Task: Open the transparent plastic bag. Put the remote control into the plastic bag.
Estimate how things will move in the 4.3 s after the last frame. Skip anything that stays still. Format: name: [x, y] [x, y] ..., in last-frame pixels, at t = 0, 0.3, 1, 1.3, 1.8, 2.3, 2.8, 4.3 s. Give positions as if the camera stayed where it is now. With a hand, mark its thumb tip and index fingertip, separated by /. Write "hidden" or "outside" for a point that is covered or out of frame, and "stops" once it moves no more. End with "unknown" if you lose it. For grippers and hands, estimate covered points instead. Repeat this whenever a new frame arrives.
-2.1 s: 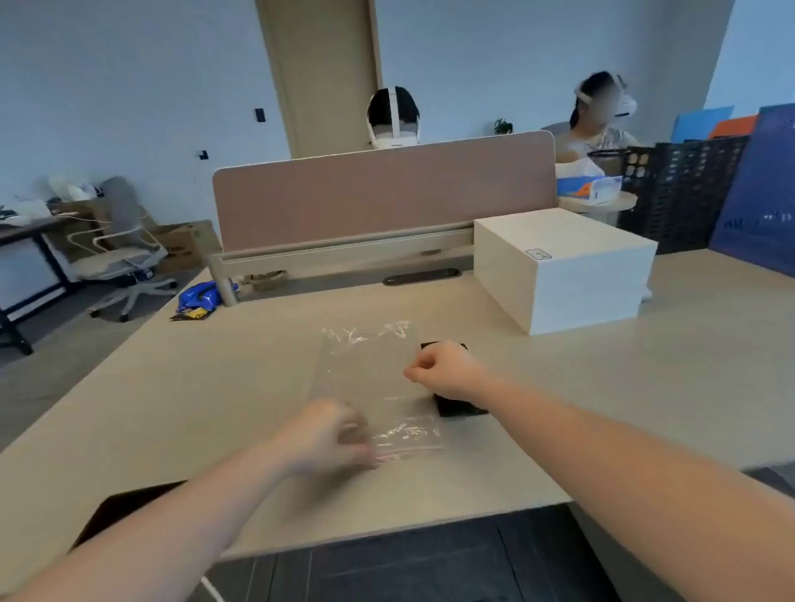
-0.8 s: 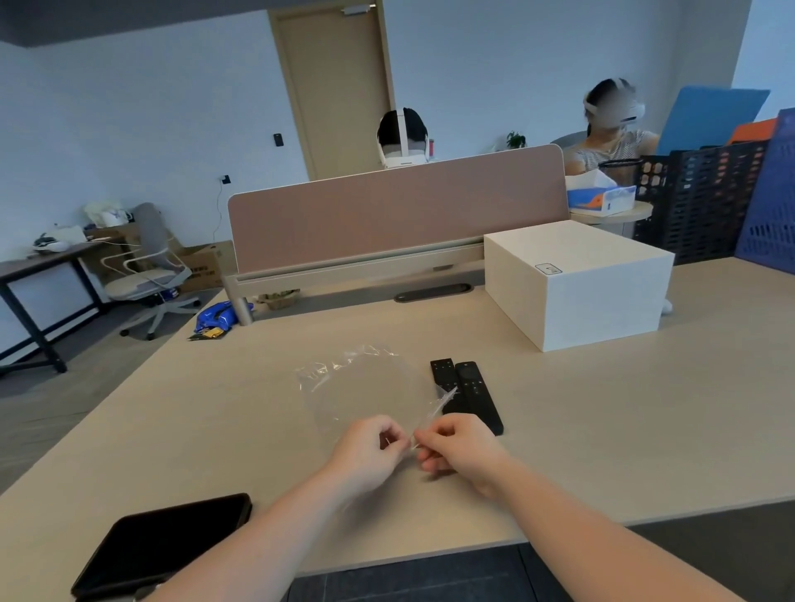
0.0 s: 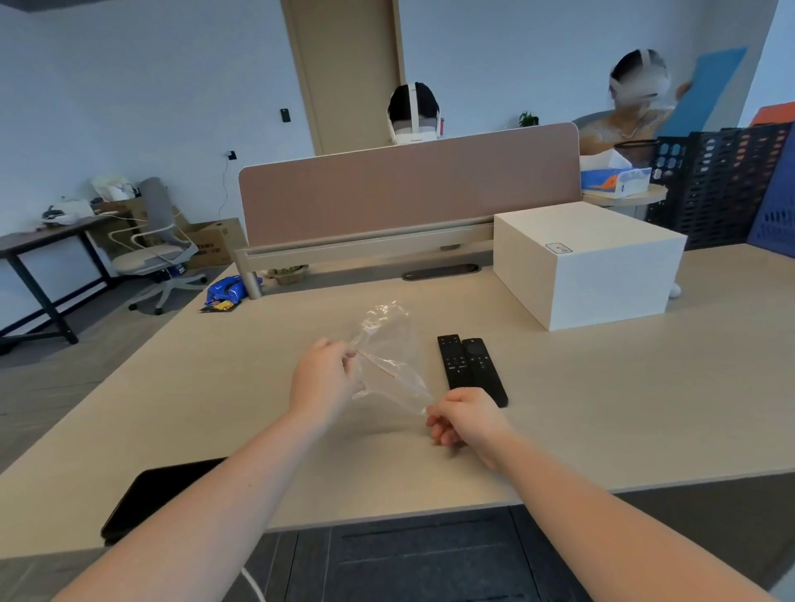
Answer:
transparent zip plastic bag: [388, 357] [389, 364] [366, 379] [374, 378] [361, 358] [378, 359] [380, 362] [382, 371]
slim black remote with square ends: [455, 365] [455, 365] [455, 365] [453, 366] [422, 345] [415, 384] [364, 361] [357, 360]
black remote with rounded ends: [484, 370] [484, 370] [484, 370] [484, 370] [484, 370] [484, 370] [484, 370] [441, 389]
left hand: [344, 359]/[354, 361] [340, 377]/[355, 332] [356, 419]/[378, 398] [362, 432]/[383, 389] [366, 404]/[361, 361] [395, 407]/[400, 357] [379, 406]/[391, 365] [378, 401]/[381, 348]
right hand: [430, 410]/[429, 424] [435, 411]/[431, 427] [455, 395]/[468, 387] [466, 382]/[467, 377] [456, 362]/[451, 342] [418, 395]/[423, 381] [393, 400]/[385, 395] [464, 412]/[461, 391]

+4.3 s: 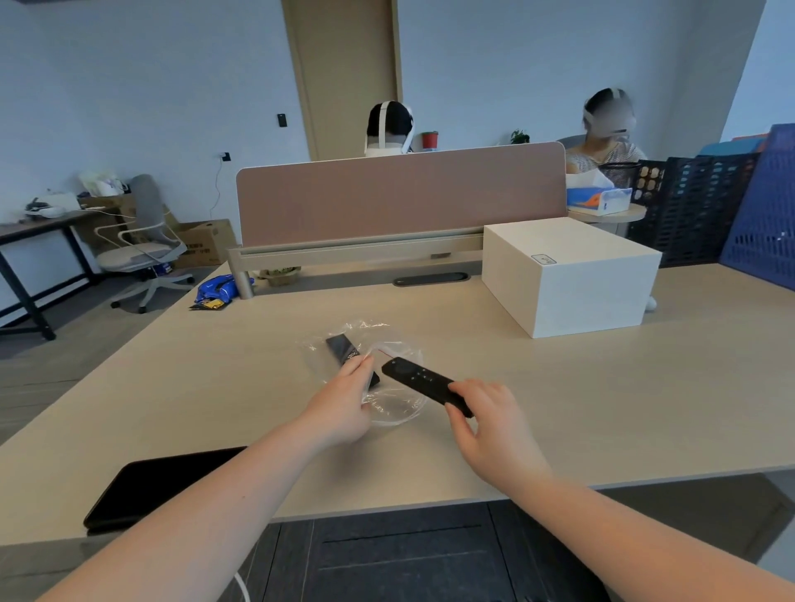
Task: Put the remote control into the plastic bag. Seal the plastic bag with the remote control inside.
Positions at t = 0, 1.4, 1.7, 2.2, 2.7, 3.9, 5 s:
black remote with rounded ends: [429, 385] [373, 353] stops
left hand: [367, 399]/[372, 348] [353, 412]/[383, 390] [353, 417]/[364, 420] [340, 416]/[353, 415] [354, 400]/[348, 410] [341, 395]/[341, 403] [334, 403]/[331, 412]
right hand: [449, 410]/[447, 390] [414, 393]/[396, 364] [443, 366]/[428, 357] [466, 381]/[439, 358] [393, 399]/[397, 407] [360, 401]/[359, 405] [480, 398]/[461, 390]

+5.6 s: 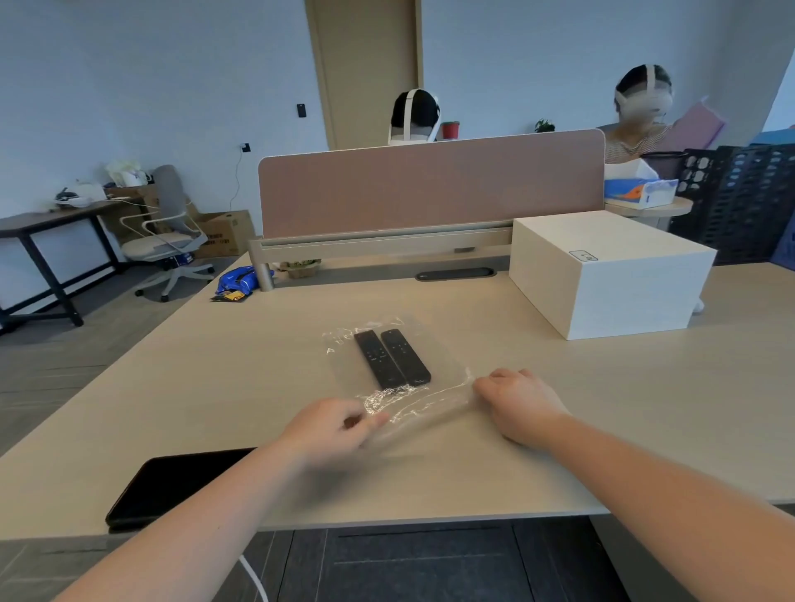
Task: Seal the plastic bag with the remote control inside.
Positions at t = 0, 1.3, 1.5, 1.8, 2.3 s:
transparent zip plastic bag: [397, 370] [475, 321] [487, 310] [494, 305] [488, 314]
slim black remote with square ends: [379, 360] [472, 305] [486, 297] [497, 294] [497, 294]
black remote with rounded ends: [405, 356] [491, 304] [505, 297] [515, 294] [515, 294]
left hand: [386, 414]/[357, 439] [474, 328]/[471, 321] [487, 321]/[485, 315] [494, 316]/[491, 312] [471, 328]/[463, 327]
right hand: [503, 395]/[482, 389] [503, 331]/[502, 333] [524, 325]/[517, 324] [531, 319]/[523, 319] [532, 321]/[528, 323]

